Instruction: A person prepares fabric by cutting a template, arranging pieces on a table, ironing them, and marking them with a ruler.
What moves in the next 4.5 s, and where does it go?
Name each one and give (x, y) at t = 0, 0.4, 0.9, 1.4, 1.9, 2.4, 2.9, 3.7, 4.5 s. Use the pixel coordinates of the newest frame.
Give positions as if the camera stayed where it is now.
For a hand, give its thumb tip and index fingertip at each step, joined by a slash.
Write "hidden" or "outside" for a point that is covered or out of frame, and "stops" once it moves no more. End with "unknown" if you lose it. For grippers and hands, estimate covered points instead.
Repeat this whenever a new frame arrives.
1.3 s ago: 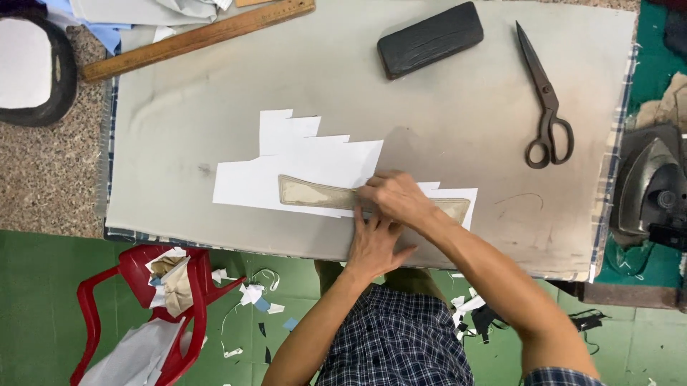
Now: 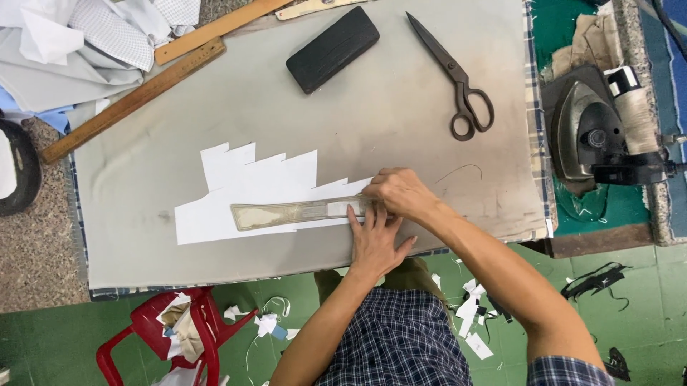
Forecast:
short yellow pencil: hidden (507, 186) (365, 232) (285, 234) (318, 231) (351, 229) (385, 226) (313, 208) (318, 221)
dark brown wooden ruler: (134, 100) (134, 100) (134, 100) (134, 100) (134, 100) (134, 100) (134, 100) (127, 105) (148, 110)
light orange wooden ruler: (220, 29) (220, 29) (220, 29) (220, 29) (220, 29) (220, 29) (220, 29) (220, 29) (103, 46)
left hand: (414, 238)/(401, 212) (391, 228)/(401, 209) (356, 200)/(399, 206) (339, 198)/(401, 204) (338, 197)/(401, 204) (342, 196)/(402, 207) (346, 203)/(398, 198) (213, 88)/(209, 73) (196, 62)/(197, 70)
right hand: (377, 191)/(375, 197) (525, 195)/(512, 193) (367, 237)/(367, 228) (288, 236)/(290, 230) (270, 235)/(274, 238) (420, 225)/(425, 221) (384, 232)/(391, 229) (311, 225)/(308, 216) (303, 232)/(310, 218)

